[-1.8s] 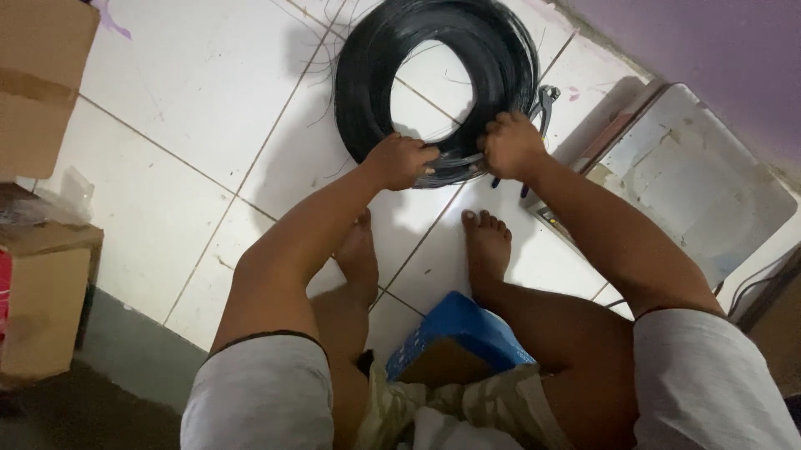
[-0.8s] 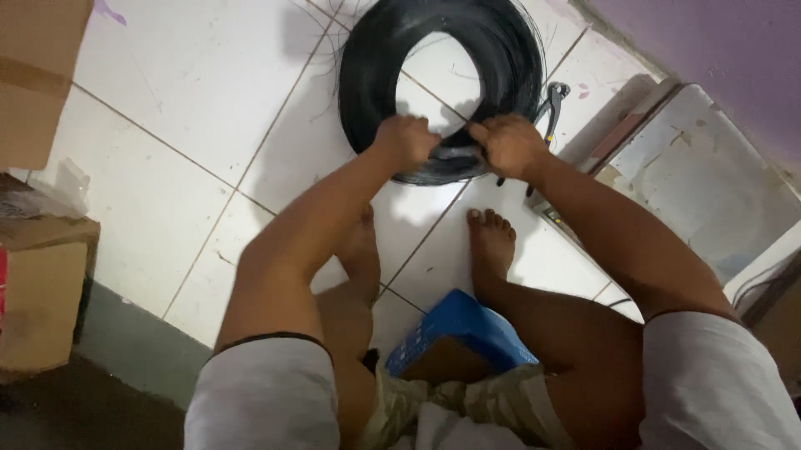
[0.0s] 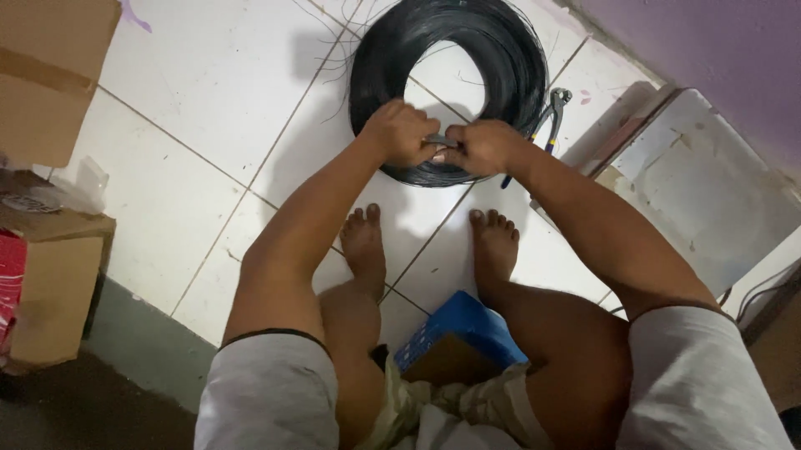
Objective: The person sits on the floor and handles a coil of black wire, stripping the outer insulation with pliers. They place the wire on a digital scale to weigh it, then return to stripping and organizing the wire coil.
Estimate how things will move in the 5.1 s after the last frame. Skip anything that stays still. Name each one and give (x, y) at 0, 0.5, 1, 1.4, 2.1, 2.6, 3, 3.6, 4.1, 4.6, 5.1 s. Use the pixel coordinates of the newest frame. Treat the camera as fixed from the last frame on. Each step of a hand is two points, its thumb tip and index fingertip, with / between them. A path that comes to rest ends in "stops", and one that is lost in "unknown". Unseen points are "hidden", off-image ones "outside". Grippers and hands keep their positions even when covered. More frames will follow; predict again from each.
small looped bundle of black wire: (442, 141) (449, 142) (452, 150) (453, 156) (448, 153) (452, 151) (455, 150) stops
left hand: (434, 145)/(426, 135) (438, 142)/(426, 143) (434, 142)/(425, 154) (440, 154)/(428, 152) (431, 181)/(421, 148) (435, 158)/(430, 152) (436, 157)/(424, 154) (439, 156)/(428, 162) (422, 148)/(420, 149) (429, 150)/(419, 164) (434, 152)/(417, 143)
right hand: (442, 158)/(454, 149) (475, 150)/(481, 158) (469, 149)/(476, 155) (476, 155)/(482, 160) (475, 155)/(468, 154) (462, 174)/(470, 142) (479, 157)/(478, 148) (458, 153)/(460, 150) (473, 157)/(483, 155) (478, 161)/(489, 158) (477, 150)/(487, 153)

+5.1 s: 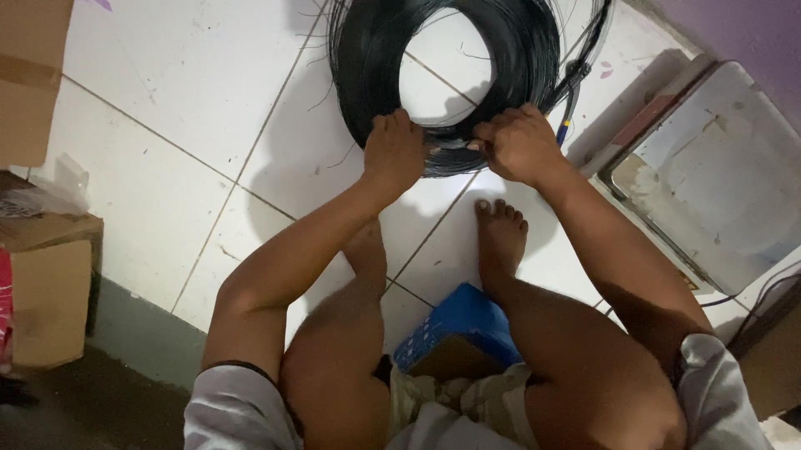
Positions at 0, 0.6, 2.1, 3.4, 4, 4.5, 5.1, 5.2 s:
small looped bundle of black wire: (457, 145) (483, 149) (472, 152) (485, 153) (473, 157) (466, 155) (446, 139) (444, 135)
left hand: (429, 144)/(411, 133) (433, 157)/(433, 124) (420, 153)/(439, 123) (448, 166)/(445, 133) (454, 168)/(431, 148) (421, 156)/(422, 137) (366, 32)/(383, 61) (388, 38)/(392, 43)
right hand: (477, 143)/(489, 146) (524, 149)/(529, 148) (512, 155)/(503, 145) (526, 149)/(524, 142) (504, 151)/(504, 150) (505, 148)/(503, 143) (484, 171)/(482, 163) (482, 169)/(478, 161)

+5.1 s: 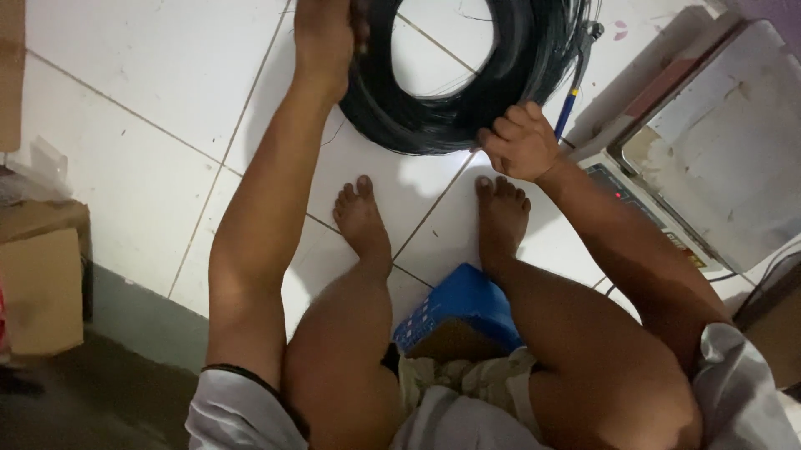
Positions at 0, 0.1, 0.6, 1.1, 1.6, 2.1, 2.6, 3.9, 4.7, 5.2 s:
small looped bundle of black wire: (438, 106) (436, 101) outside (419, 21) (453, 40) (455, 67) (446, 66) (462, 81) (459, 71) (450, 58)
left hand: outside/(363, 16) outside (408, 1)/(400, 5) (379, 35)/outside (427, 55)/(434, 28) (465, 47)/(468, 48) (441, 41)/(448, 28) (455, 87)/(449, 78) (456, 99)/(460, 84) (449, 65)/(435, 46)
right hand: (483, 141)/(479, 132) (480, 139)/(475, 130) (455, 26)/outside (475, 36)/(489, 25) (464, 59)/(495, 69) (465, 81)/(461, 82) (463, 67)/(458, 57) (487, 96)/(477, 56) (474, 114)/(460, 94) (464, 67)/(465, 63)

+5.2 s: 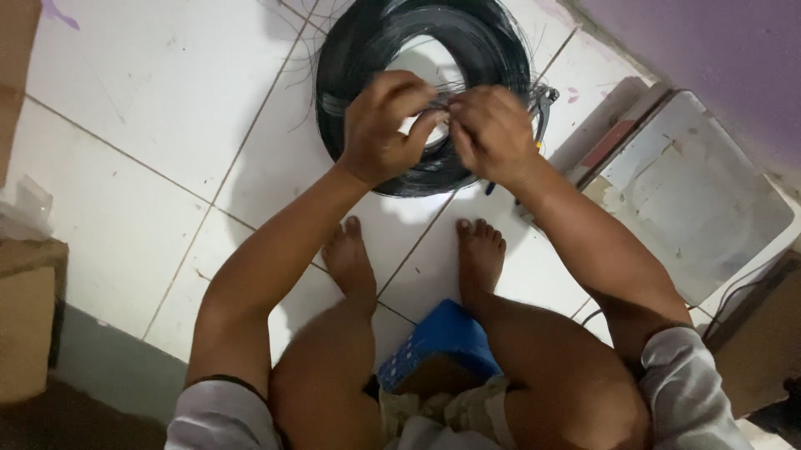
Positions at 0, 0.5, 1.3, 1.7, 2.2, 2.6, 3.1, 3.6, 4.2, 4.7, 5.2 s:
small looped bundle of black wire: (441, 103) (443, 100) (436, 126) (444, 91) (471, 84) (496, 68) (494, 99) (460, 91) (459, 82) (451, 83) (469, 59)
left hand: (439, 108)/(430, 93) (437, 111)/(430, 108) (435, 112)/(432, 98) (435, 104)/(432, 89) (428, 77)/outside (513, 179)/(504, 123) (483, 169)/(467, 128) (449, 112)/(432, 101) (403, 75)/(396, 51) (434, 100)/(435, 67) (418, 21)/(416, 22)
right hand: (452, 110)/(454, 107) (455, 130)/(453, 111) (463, 97)/(454, 80) (461, 100)/(460, 89) (493, 69)/(517, 63) (528, 15)/(542, 38) (517, 55)/(510, 34) (495, 39)/outside (551, 43)/(545, 33) (463, 103)/(479, 100) (477, 63)/(529, 95)

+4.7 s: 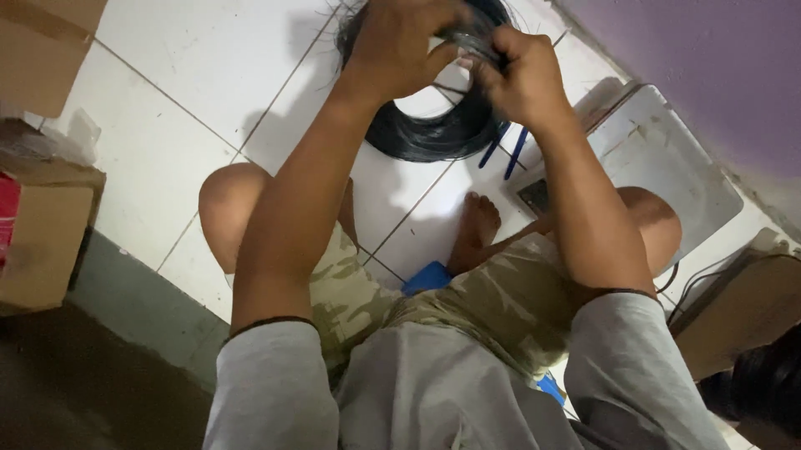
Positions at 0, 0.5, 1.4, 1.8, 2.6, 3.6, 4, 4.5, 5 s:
small looped bundle of black wire: (469, 44) (486, 29) (472, 34) (480, 90) (407, 84) (450, 79) (417, 93) (401, 95) (430, 102)
left hand: (455, 51)/(460, 21) outside (479, 24)/(479, 10) (477, 145)/(467, 122) (410, 30)/(410, 28) (418, 98)/(438, 75) (441, 23)/(450, 31) outside/(411, 30) (394, 4)/(393, 42)
right hand: (476, 69)/(489, 65) (491, 39)/(530, 68) (488, 90)/(487, 42) (478, 58)/(470, 49) (424, 140)/(421, 82) (447, 72)/(446, 66) (410, 131)/(408, 122) (400, 140)/(400, 145) (398, 152)/(395, 148)

